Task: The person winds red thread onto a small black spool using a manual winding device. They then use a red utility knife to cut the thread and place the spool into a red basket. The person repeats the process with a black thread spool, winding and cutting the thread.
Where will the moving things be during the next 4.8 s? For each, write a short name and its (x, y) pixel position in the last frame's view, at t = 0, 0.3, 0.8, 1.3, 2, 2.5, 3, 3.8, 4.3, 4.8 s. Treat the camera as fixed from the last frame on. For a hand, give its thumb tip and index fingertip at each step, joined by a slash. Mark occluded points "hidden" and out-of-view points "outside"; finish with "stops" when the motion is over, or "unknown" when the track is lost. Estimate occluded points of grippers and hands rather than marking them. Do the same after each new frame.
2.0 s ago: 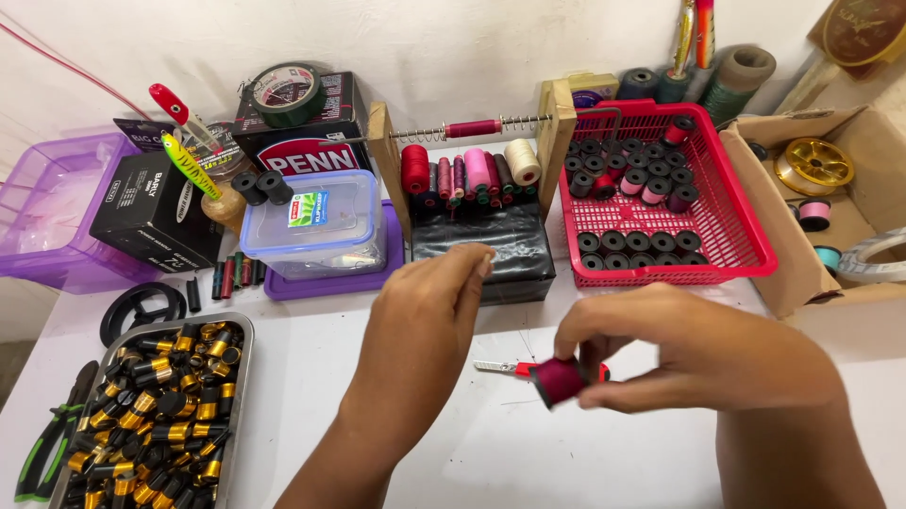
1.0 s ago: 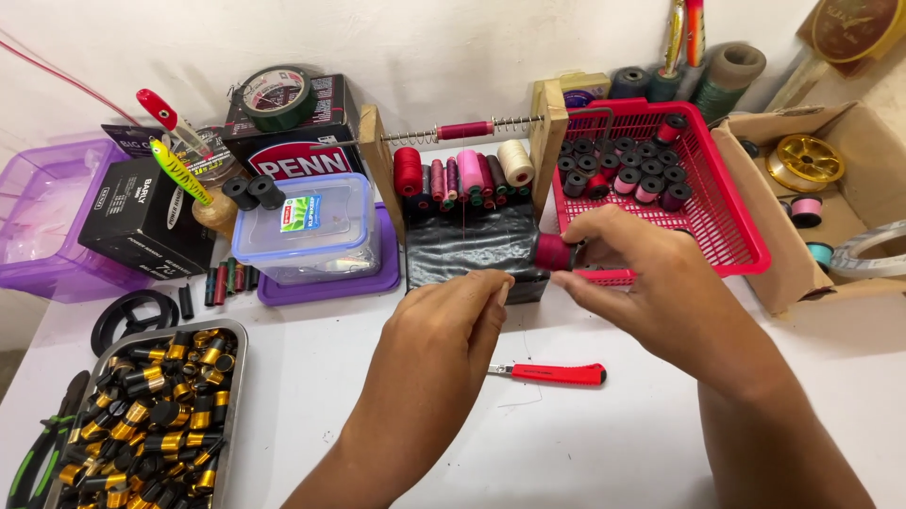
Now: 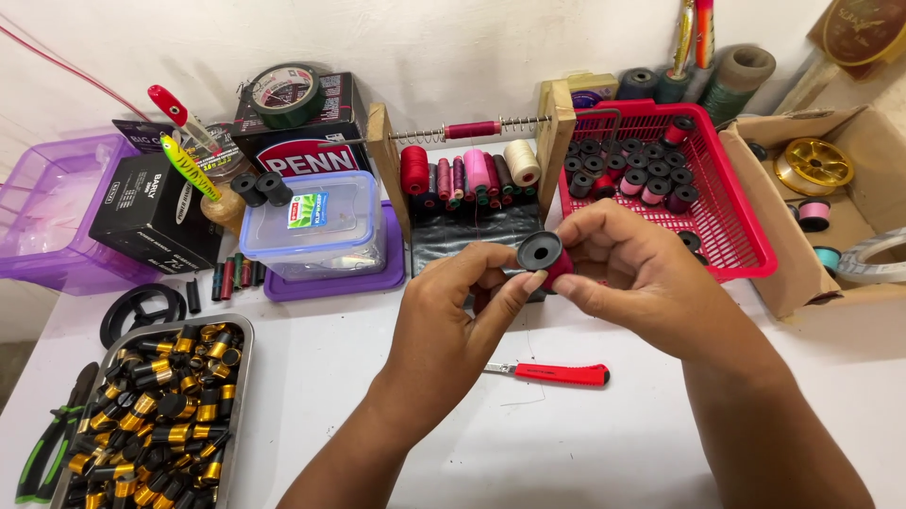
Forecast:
small black spool of dark red thread: (546, 260) (534, 283) (588, 348) (600, 236) (546, 267) (537, 293) (528, 299) (525, 305) (540, 320) (527, 321)
left hand: (536, 279)/(526, 274) (528, 291)/(503, 300) (543, 337)/(518, 340) (518, 265)/(517, 292) (480, 287)/(496, 293) (484, 304)/(500, 306) (489, 310)/(505, 311) (495, 315)/(511, 315) (499, 315)/(510, 319) (474, 298)/(483, 290)
right hand: (561, 288)/(560, 253) (539, 317)/(502, 257) (615, 350)/(559, 328) (627, 253)/(603, 215) (549, 284)/(570, 258) (533, 307)/(543, 274) (527, 313)/(534, 270) (541, 316)/(531, 282) (561, 316)/(526, 292) (537, 330)/(530, 296)

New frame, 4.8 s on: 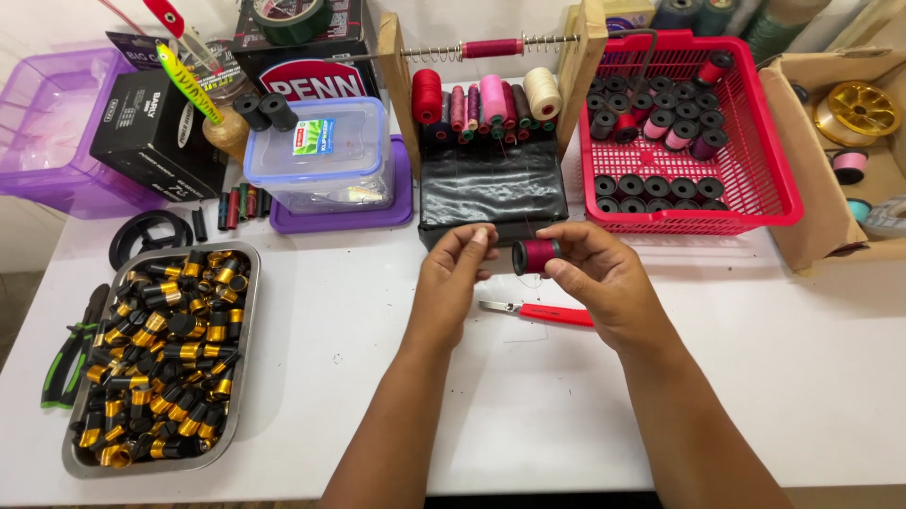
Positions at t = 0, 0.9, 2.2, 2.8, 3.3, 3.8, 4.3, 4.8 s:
small black spool of dark red thread: (535, 256) (533, 268) (523, 281) (487, 307) (479, 335) (450, 369) (457, 358) (487, 304)
red utility knife: (546, 312) (546, 312) (546, 312) (546, 312) (546, 312) (530, 320) (510, 327) (548, 301)
left hand: (482, 233)/(491, 227) (484, 129)/(491, 150) (491, 112)/(505, 131) (394, 303)/(384, 264) (470, 344)/(475, 316) (436, 375)/(437, 328) (452, 366)/(439, 330) (479, 304)/(490, 236)
right hand: (545, 265)/(540, 231) (543, 264)/(532, 247) (533, 275)/(521, 268) (496, 306)/(502, 298) (502, 340)/(503, 325) (545, 331)/(544, 327) (530, 340)/(514, 324) (571, 316)/(556, 287)

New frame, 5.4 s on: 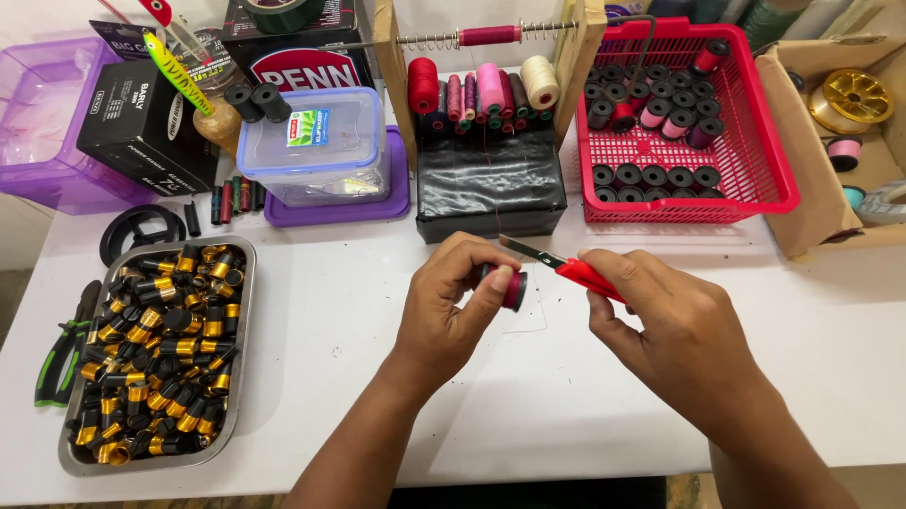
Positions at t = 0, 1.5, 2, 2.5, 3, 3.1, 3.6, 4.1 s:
small black spool of dark red thread: (505, 287) (528, 327) (582, 280) (729, 148) (731, 172) (728, 175) (724, 168) hidden
red utility knife: (578, 271) (531, 310) stops
left hand: (504, 271)/(518, 269) (524, 327)/(503, 262) (543, 289)/(511, 233) (537, 288)/(518, 247) (546, 296)/(530, 257) (545, 300)/(529, 258) (629, 252)/(640, 220) (660, 152)/(647, 161)
right hand: (600, 290)/(583, 258) (540, 361)/(537, 318) (587, 308)/(594, 265) (729, 161)/(729, 149) (726, 188)/(727, 164) (726, 194)/(723, 162) (741, 164)/(714, 163) (702, 162)/(694, 161)

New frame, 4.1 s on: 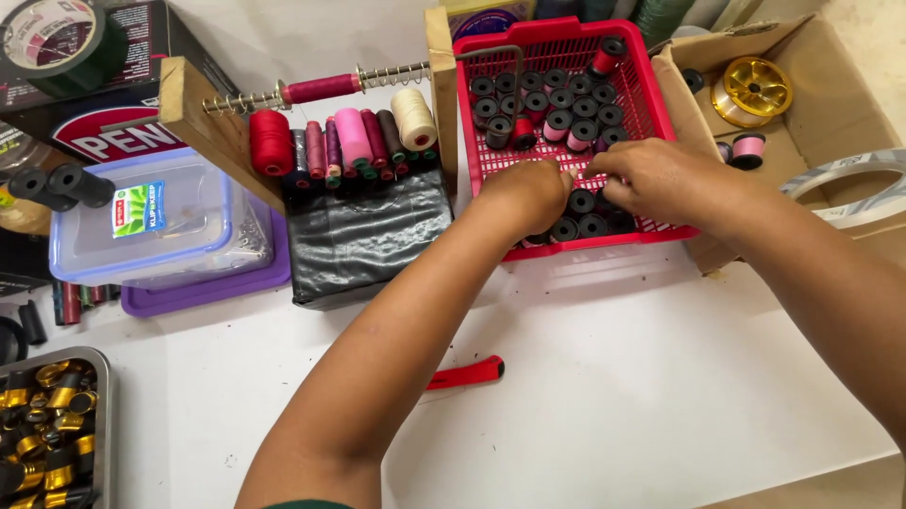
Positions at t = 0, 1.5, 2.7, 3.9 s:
left hand: (562, 178)/(554, 183) (570, 140)/(559, 166) outside/(246, 462) outside/(271, 479)
right hand: (607, 185)/(599, 182) (582, 192)/(561, 175) (599, 193)/(587, 193) (553, 180)/(554, 168)

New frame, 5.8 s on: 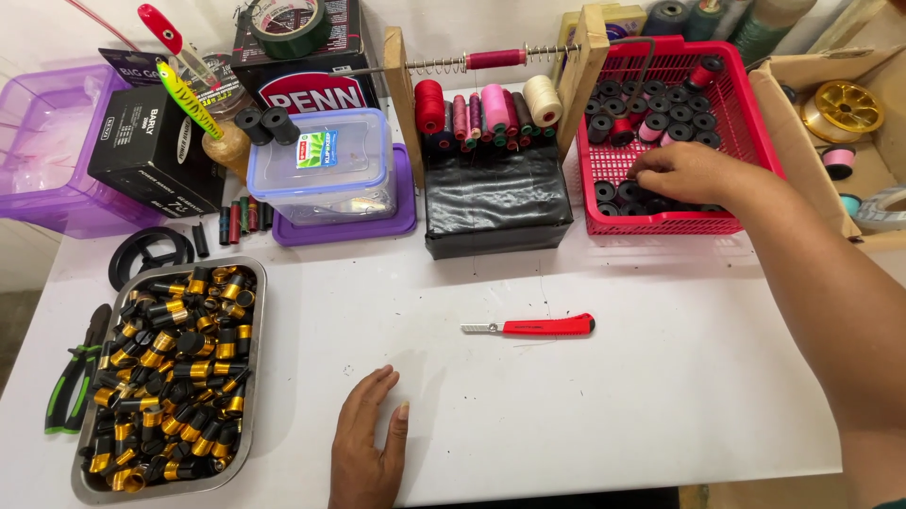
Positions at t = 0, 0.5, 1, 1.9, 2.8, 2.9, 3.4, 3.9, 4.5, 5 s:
small spool of black thread: (280, 126) (280, 126) (280, 126) (279, 128) (353, 194) (384, 220) (471, 303) (487, 293) (542, 230) (638, 129)
left hand: (400, 409)/(395, 375) (401, 408)/(396, 375) (401, 408)/(394, 374) (290, 130)/(270, 118) (340, 208)/(330, 211) (371, 237)/(361, 236) (461, 313)/(451, 258) (478, 289)/(507, 281) (453, 255)/(483, 212) (487, 154)/(492, 158)
right hand: (643, 176)/(632, 178) (635, 186)/(629, 184) (641, 171)/(635, 160) (623, 272)/(610, 265) (596, 272)/(582, 265) (572, 286)/(557, 273) (488, 317)/(466, 289) (489, 310)/(481, 275) (544, 258)/(549, 209) (643, 156)/(650, 97)

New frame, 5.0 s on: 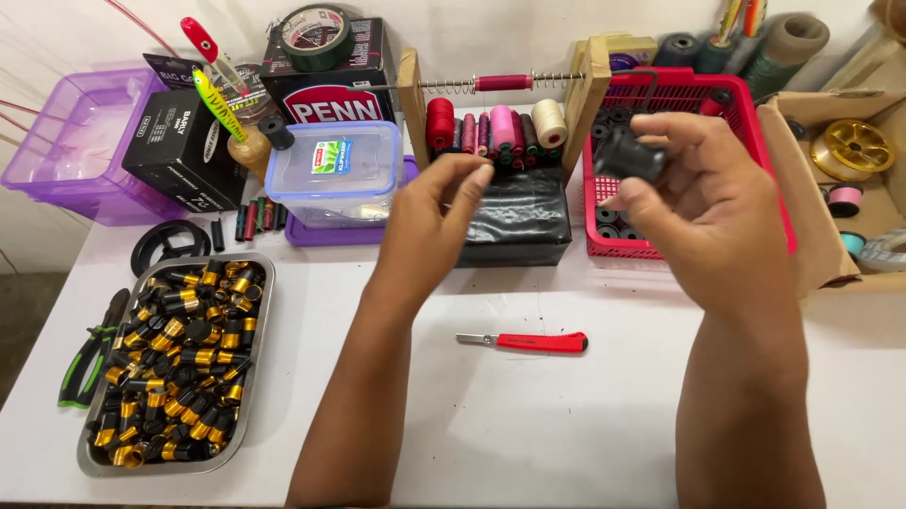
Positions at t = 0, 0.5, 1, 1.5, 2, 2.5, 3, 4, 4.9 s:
small spool of black thread: (630, 158) (547, 203) (540, 207) (542, 212) (540, 216) (542, 211) (608, 155) (539, 211) (578, 190)
left hand: (486, 173)/(492, 177) (543, 207)/(538, 193) (531, 202)/(534, 206) (526, 201)/(528, 215) (524, 199)/(526, 221) (525, 191)/(533, 218) (456, 187)/(456, 196) (537, 209)/(525, 196) (502, 190)/(519, 174)
right hand: (632, 185)/(641, 130) (550, 224)/(550, 185) (544, 233)/(544, 196) (542, 234)/(545, 199) (538, 239)/(548, 200) (540, 234)/(545, 192) (605, 175)/(625, 126) (541, 238)/(537, 192) (567, 213)/(579, 172)

